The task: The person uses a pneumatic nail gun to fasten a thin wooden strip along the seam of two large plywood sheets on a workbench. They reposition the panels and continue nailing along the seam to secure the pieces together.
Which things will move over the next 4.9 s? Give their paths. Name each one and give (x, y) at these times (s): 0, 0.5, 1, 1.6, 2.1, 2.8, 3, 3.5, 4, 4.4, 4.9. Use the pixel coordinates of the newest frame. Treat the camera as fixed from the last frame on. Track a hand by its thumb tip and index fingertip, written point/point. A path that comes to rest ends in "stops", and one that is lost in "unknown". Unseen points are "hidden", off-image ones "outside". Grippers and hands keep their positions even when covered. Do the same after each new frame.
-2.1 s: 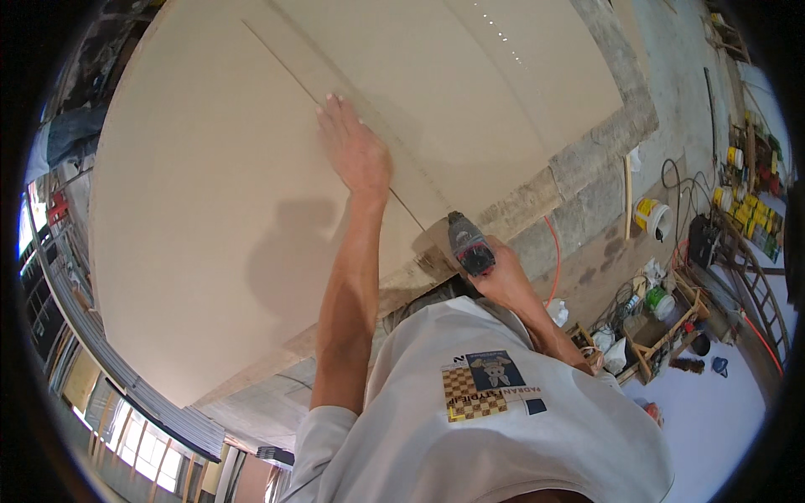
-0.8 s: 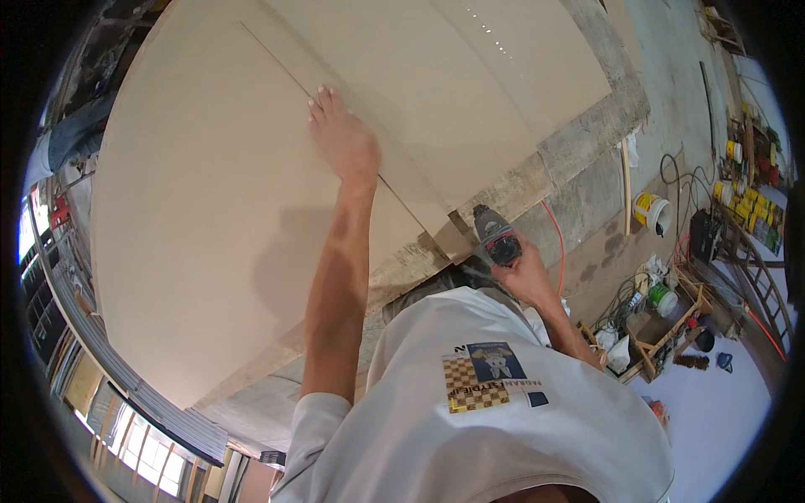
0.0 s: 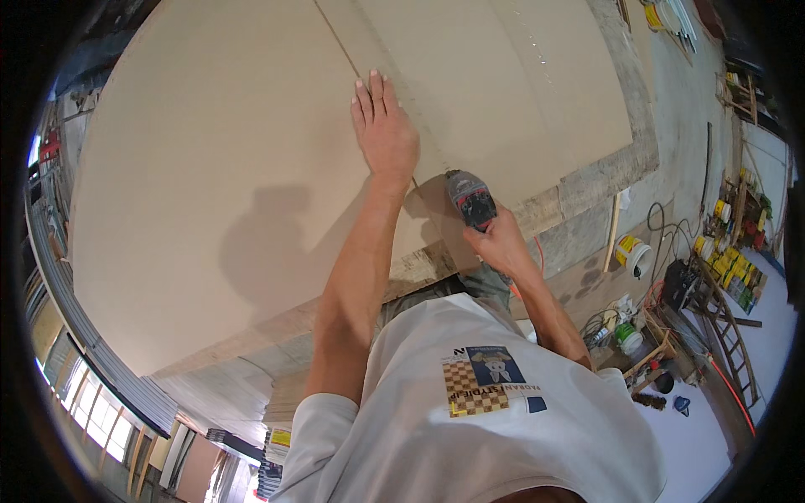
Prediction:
pneumatic nail gun: (472, 201) (465, 204) (467, 208) (557, 237) (562, 256) (609, 291) (612, 277) (616, 233) (601, 241) (614, 231) (663, 128)
thin wooden strip: (385, 101) (387, 98) (388, 107) (391, 118) (371, 129) (592, 83) (603, 83) stops
right hand: (467, 231)/(474, 216) (464, 231)/(469, 213) (468, 236)/(470, 217) (535, 261)/(540, 259) (540, 274)/(544, 272) (598, 295)/(600, 284) (601, 282)/(604, 270) (601, 249)/(606, 228) (585, 260)/(591, 238) (596, 244)/(600, 229) (643, 134)/(648, 137)

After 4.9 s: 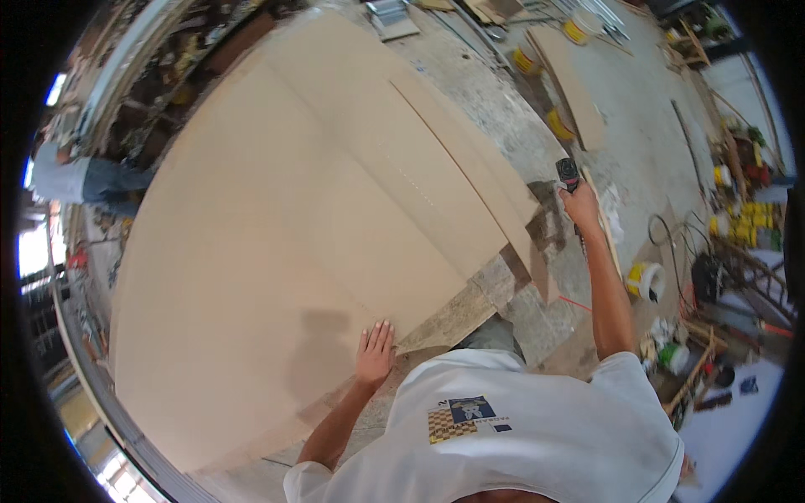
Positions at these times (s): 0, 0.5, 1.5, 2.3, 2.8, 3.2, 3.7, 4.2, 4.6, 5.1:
pneumatic nail gun: (570, 179) (571, 200) (566, 217) hidden hidden hidden hidden hidden hidden hidden
large plywood sheet: (233, 264) (233, 264) (233, 264) (233, 264) (233, 264) (233, 264) (233, 264) (155, 409) (160, 432) (159, 426)
left hand: (393, 350)/(390, 327) (402, 351)/(386, 331) (411, 352)/(394, 333) (353, 459)/(356, 457) (351, 469)/(355, 466) (303, 481)/(307, 478) (256, 488)/(260, 486) (167, 451)/(168, 447) (153, 432)/(158, 427) (150, 433)/(155, 429)
right hand: (561, 192)/(570, 190) (518, 195)/(536, 171) (381, 301)/(366, 273) (336, 251)/(353, 242) (229, 362)/(225, 351) (192, 421)/(184, 411) (197, 434)/(189, 429) (194, 440)/(195, 438) (196, 460)/(203, 463) (196, 463)/(203, 465)

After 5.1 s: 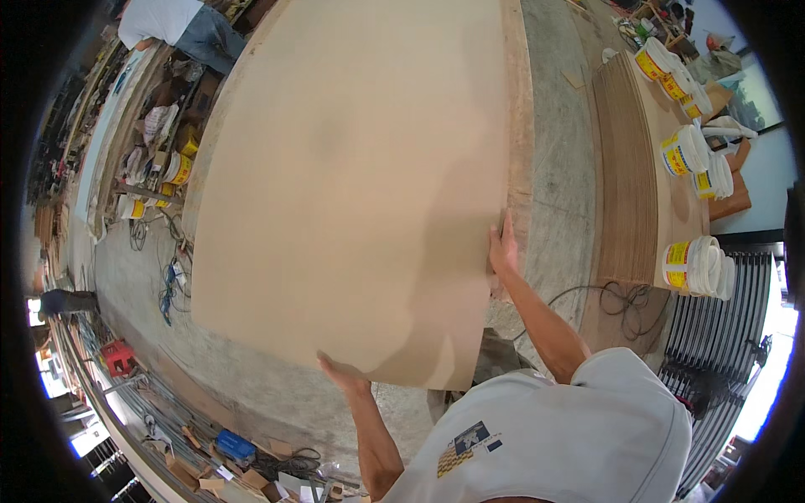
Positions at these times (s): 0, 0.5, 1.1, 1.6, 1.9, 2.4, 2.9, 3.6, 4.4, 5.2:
large plywood sheet: (365, 145) (358, 148) (328, 130) (336, 115) (351, 108) (353, 91) (347, 97) (350, 118) (328, 117) (330, 112)
left hand: (319, 356)/(331, 335) (339, 344)/(347, 325) (257, 328)/(271, 303) (260, 303)/(274, 286) (259, 276)/(278, 271) (264, 252)/(276, 273) (219, 233)/(216, 228) (223, 236)/(222, 234) (222, 248)/(216, 250) (223, 238)/(219, 239)
right hand: (493, 225)/(508, 209) (506, 210)/(507, 209) (526, 240)/(533, 235) (544, 226)/(545, 232) (544, 204)/(548, 205) (535, 184)/(540, 190) (535, 192)/(545, 197) (534, 203)/(543, 204) (541, 242)/(547, 246) (548, 233)/(553, 240)

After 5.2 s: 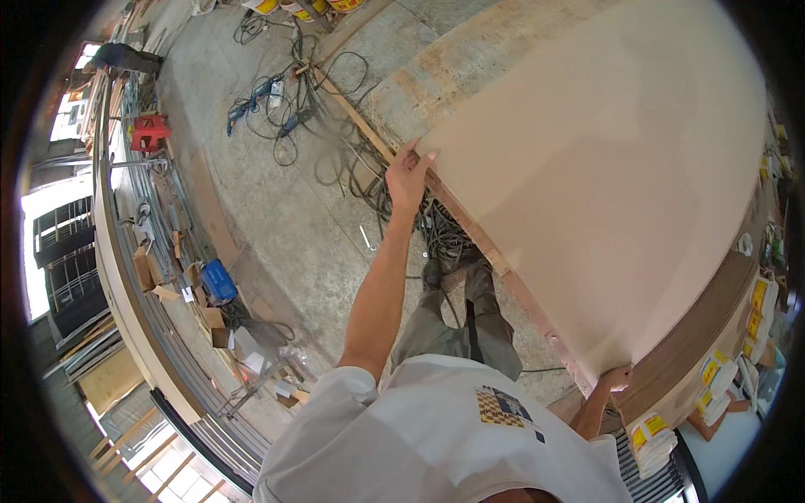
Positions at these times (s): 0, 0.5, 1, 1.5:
large plywood sheet: (629, 151) (624, 152) (622, 143) (640, 136)
left hand: (434, 153)/(418, 141) (431, 154)/(416, 143) (416, 152)/(421, 150) (392, 148)/(397, 149)
right hand: (632, 363)/(627, 366) (633, 365)/(630, 368) (621, 379)/(622, 377) (600, 398)/(596, 390)

